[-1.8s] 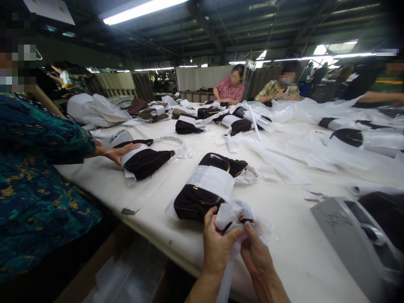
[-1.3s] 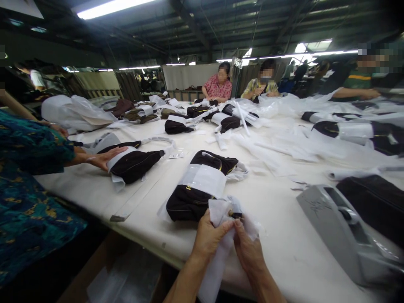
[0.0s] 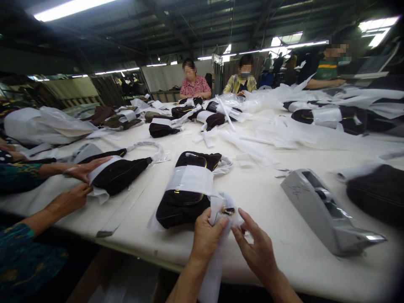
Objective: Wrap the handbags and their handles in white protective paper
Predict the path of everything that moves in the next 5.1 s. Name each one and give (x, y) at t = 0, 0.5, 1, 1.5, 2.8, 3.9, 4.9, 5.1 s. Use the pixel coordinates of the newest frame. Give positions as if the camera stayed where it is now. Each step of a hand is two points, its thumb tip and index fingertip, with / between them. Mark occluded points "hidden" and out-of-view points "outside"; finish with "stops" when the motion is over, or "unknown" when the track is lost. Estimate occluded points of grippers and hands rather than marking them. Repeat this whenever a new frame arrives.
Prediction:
white protective paper strip: (220, 224) (217, 224) (218, 222) (214, 222) (205, 226) (208, 224) stops
left hand: (227, 218)/(225, 210) (225, 219)/(223, 216) (222, 219)/(221, 213) (221, 218)/(220, 214) (211, 219)/(213, 211) (215, 223)/(217, 224) (211, 222)/(214, 219) (213, 225)/(217, 223)
right hand: (236, 229)/(238, 211) (236, 228)/(225, 219) (246, 222)/(238, 215) (232, 226)/(225, 225) (244, 218)/(231, 212) (217, 217)/(216, 220) (216, 214)/(215, 215) (216, 212)/(217, 216)

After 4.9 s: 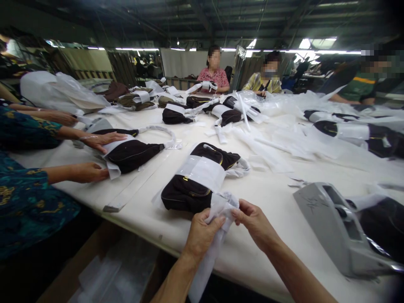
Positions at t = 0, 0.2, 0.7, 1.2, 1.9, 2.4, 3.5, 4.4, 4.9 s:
white protective paper strip: (220, 221) (222, 220) (223, 217) (224, 217) (226, 217) (226, 218) (231, 217) (230, 216) (230, 208)
left hand: (225, 218)/(227, 216) (227, 222)/(229, 220) (225, 220)/(226, 216) (226, 221)/(226, 216) (227, 221)/(227, 217) (227, 223)/(229, 218) (229, 226)/(235, 211) (228, 230)/(233, 209) (227, 224)/(228, 206)
right hand: (232, 211)/(229, 212) (231, 209)/(230, 213) (229, 209)/(229, 212) (231, 212)/(229, 210) (238, 216)/(230, 207) (229, 211)/(231, 212) (239, 216)/(233, 210) (235, 208)/(239, 204) (233, 215)/(242, 195)

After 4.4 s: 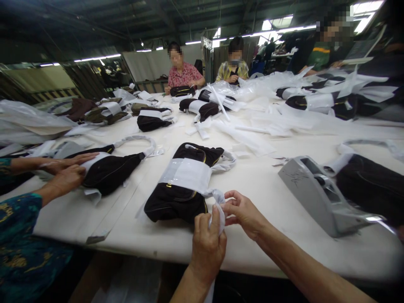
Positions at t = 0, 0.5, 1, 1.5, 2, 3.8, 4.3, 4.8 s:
white protective paper strip: (218, 215) (217, 206) (211, 224) (211, 225) (209, 224) hidden (202, 230) (202, 228)
piece of clear tape: hidden hidden hidden hidden hidden (388, 224) (260, 229) (206, 216)
left hand: (219, 228)/(219, 207) (218, 222)/(215, 205) (211, 220)/(210, 202) (215, 216)/(218, 210) (210, 218)/(212, 216) unknown
right hand: (221, 205)/(225, 199) (218, 213)/(227, 190) (221, 206)/(222, 189) (218, 211)/(218, 190) (215, 209)/(212, 188) (385, 226)/(397, 236) (266, 231)/(272, 239) (209, 217)/(216, 223)

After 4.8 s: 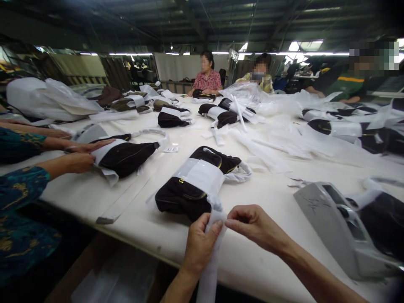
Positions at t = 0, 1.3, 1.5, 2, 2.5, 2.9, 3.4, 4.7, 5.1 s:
white protective paper strip: (215, 233) (214, 235) (212, 231) (211, 228) (213, 228) (213, 223) (220, 224) (218, 222) (220, 225)
left hand: (222, 222)/(222, 223) (218, 223)/(218, 227) (214, 223)/(215, 228) (211, 224)/(212, 231) (214, 226)/(216, 227) (213, 227)/(215, 206) (212, 230)/(209, 204) (211, 230)/(212, 225) (213, 236)/(220, 229)
right hand: (227, 224)/(232, 231) (229, 222)/(228, 226) (225, 221)/(223, 224) (231, 211)/(229, 210) (221, 226)/(215, 225) (217, 224)/(212, 234) (221, 201)/(216, 203) (218, 226)/(217, 221) (220, 230)/(217, 222)

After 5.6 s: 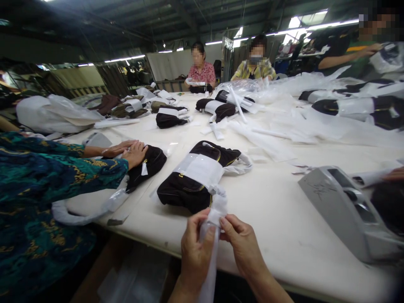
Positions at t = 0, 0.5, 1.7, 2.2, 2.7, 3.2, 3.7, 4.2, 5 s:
white protective paper strip: (214, 225) (214, 221) (221, 209) (220, 207) (221, 217) (223, 212) (224, 202) (223, 206) (214, 213)
piece of clear tape: hidden hidden (388, 221) outside (289, 236) (225, 207) (226, 209) hidden hidden
left hand: (211, 226)/(209, 213) (217, 216)/(216, 204) (226, 207)/(217, 200) (224, 206)/(215, 199) (224, 207)/(221, 201) (226, 208)/(222, 202) (230, 217)/(222, 211) (229, 224)/(220, 209) (216, 207)/(216, 200)
right hand: (221, 221)/(215, 222) (223, 213)/(217, 209) (398, 218)/(390, 218) outside (299, 238)/(304, 248) (227, 208)/(235, 216) (227, 211)/(241, 218) (225, 220)/(235, 221) (231, 209)/(228, 199)

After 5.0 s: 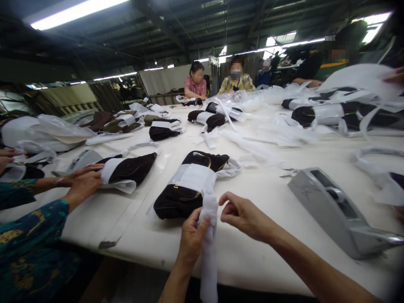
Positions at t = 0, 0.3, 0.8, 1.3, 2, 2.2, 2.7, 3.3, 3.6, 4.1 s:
black handbag with white paper band: (190, 183) (190, 183) (190, 183) (190, 183) (197, 188) (198, 203) (213, 231) (213, 231) (216, 224) (212, 219)
white protective paper strip: (209, 225) (208, 223) (206, 218) (209, 217) (233, 219) (258, 206) (255, 193) (226, 178) hidden hidden
left hand: (209, 218)/(210, 211) (207, 216)/(209, 208) (201, 214)/(204, 208) (198, 218)/(203, 210) (187, 196)/(189, 183) (203, 250)/(199, 217) (192, 235)/(184, 213) (174, 218)/(176, 206) (193, 183)/(194, 186) (205, 182)/(201, 187)
right hand: (224, 219)/(221, 210) (217, 213)/(213, 205) (214, 212)/(210, 214) (207, 219)/(205, 211) (235, 215)/(224, 210) (256, 201)/(244, 200) (247, 179)/(244, 187) (221, 195)/(210, 187) (227, 188)/(217, 191) (226, 188)/(227, 193)

